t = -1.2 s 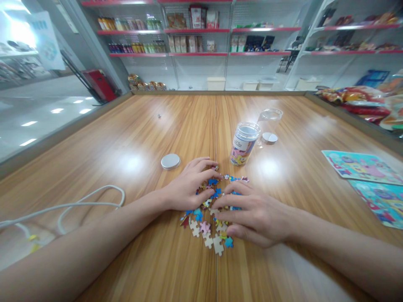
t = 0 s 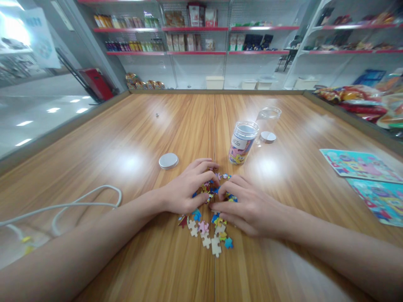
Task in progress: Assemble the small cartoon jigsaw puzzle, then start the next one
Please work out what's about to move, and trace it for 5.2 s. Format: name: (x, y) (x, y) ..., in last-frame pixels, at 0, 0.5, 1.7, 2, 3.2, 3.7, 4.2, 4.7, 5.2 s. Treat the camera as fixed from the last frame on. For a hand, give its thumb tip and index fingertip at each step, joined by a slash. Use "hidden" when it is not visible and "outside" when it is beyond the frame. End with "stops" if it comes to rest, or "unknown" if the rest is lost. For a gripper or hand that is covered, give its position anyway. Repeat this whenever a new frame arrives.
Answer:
left hand: (209, 197)/(219, 189) (190, 175)/(197, 166) (208, 198)/(215, 197) (208, 192)/(213, 197) (215, 179)/(216, 182) (215, 180)/(222, 177) (203, 183)/(195, 177) (192, 173)/(191, 174) (201, 181)/(192, 185)
right hand: (224, 213)/(214, 210) (220, 216)/(219, 204) (224, 216)/(226, 214) (222, 212)/(216, 208) (222, 210)/(222, 205) (225, 208)/(222, 209) (224, 202)/(219, 200) stops

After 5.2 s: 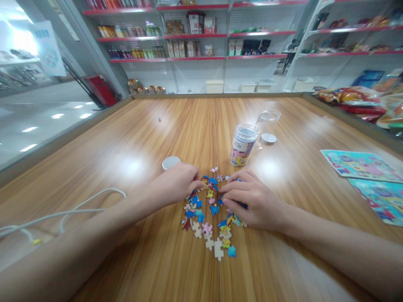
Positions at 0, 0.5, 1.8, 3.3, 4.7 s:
left hand: (203, 183)/(195, 187) (203, 186)/(195, 191) (191, 186)/(188, 185) (182, 193)/(191, 182) (179, 214)/(204, 210)
right hand: (227, 202)/(222, 204) (226, 201)/(222, 203) (227, 202)/(223, 203) (224, 209)/(208, 189) (221, 236)/(205, 207)

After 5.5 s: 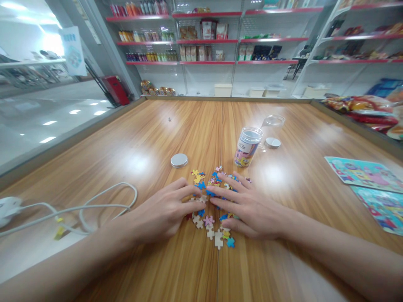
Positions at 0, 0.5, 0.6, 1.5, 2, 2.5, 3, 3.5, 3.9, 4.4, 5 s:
left hand: (185, 208)/(208, 208) (184, 209)/(209, 212) (183, 207)/(207, 210) (195, 206)/(195, 209) (186, 192)/(189, 185) (193, 203)/(191, 204) (192, 200)/(193, 202) (190, 192)/(196, 185) (191, 191)/(195, 183) (189, 188)/(197, 183) (189, 190)/(196, 188)
right hand: (223, 227)/(211, 203) (223, 235)/(208, 215) (223, 235)/(208, 214) (222, 239)/(207, 213) (224, 237)/(210, 219) (224, 239)/(208, 213) (224, 241)/(211, 219) (224, 239)/(208, 210) (223, 236)/(206, 206) (223, 241)/(206, 209) (223, 237)/(208, 217)

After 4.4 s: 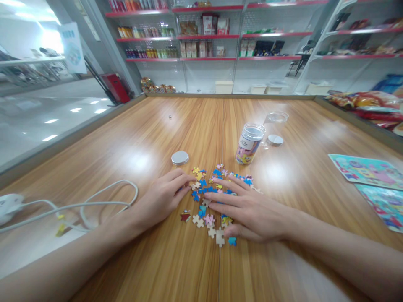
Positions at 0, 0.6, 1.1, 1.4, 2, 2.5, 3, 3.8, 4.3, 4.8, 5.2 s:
left hand: (190, 186)/(197, 181) (190, 187)/(196, 186) (194, 188)/(192, 188) (192, 187)/(194, 190) (196, 200)/(201, 197) (196, 201)/(205, 194) (195, 209)/(208, 195) (196, 219)/(199, 221) (198, 228)/(212, 227) (197, 239)/(214, 238) (198, 238)/(215, 237)
right hand: (224, 239)/(207, 207) (224, 235)/(209, 215) (224, 237)/(211, 214) (224, 234)/(211, 213) (226, 227)/(211, 209) (223, 231)/(209, 201) (223, 226)/(210, 200) (229, 230)/(214, 222) (226, 224)/(213, 216) (226, 231)/(212, 224) (226, 228)/(214, 217)

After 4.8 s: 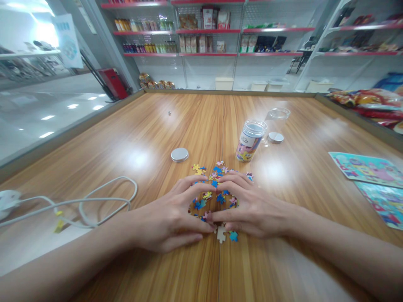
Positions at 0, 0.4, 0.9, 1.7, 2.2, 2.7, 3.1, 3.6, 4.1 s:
left hand: (198, 235)/(214, 234) (199, 234)/(215, 233) (209, 225)/(214, 222) (208, 239)/(223, 236) (209, 239)/(219, 236) (209, 233)/(212, 234) (200, 222)/(220, 221) (207, 224)/(217, 210) (200, 155)/(207, 144)
right hand: (226, 227)/(212, 221) (226, 224)/(215, 213) (232, 231)/(224, 218) (230, 213)/(222, 207) (235, 223)/(227, 222) (235, 217)/(233, 219) (230, 211)/(225, 205) (232, 212)/(228, 211) (225, 202)/(217, 175)

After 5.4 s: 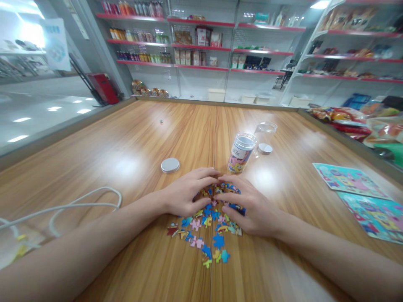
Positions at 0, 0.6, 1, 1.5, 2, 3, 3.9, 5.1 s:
left hand: (209, 202)/(223, 185) (211, 204)/(223, 185) (213, 208)/(224, 184) (206, 187)/(218, 178) (220, 213)/(223, 177) (215, 209)/(223, 198) (211, 203)/(222, 201) (222, 226)/(229, 182)
right hand: (225, 209)/(215, 200) (226, 210)/(214, 205) (226, 212)/(215, 203) (226, 212)/(214, 199) (235, 192)/(224, 173) (232, 206)/(223, 179) (236, 204)/(223, 207) (217, 232)/(208, 192)

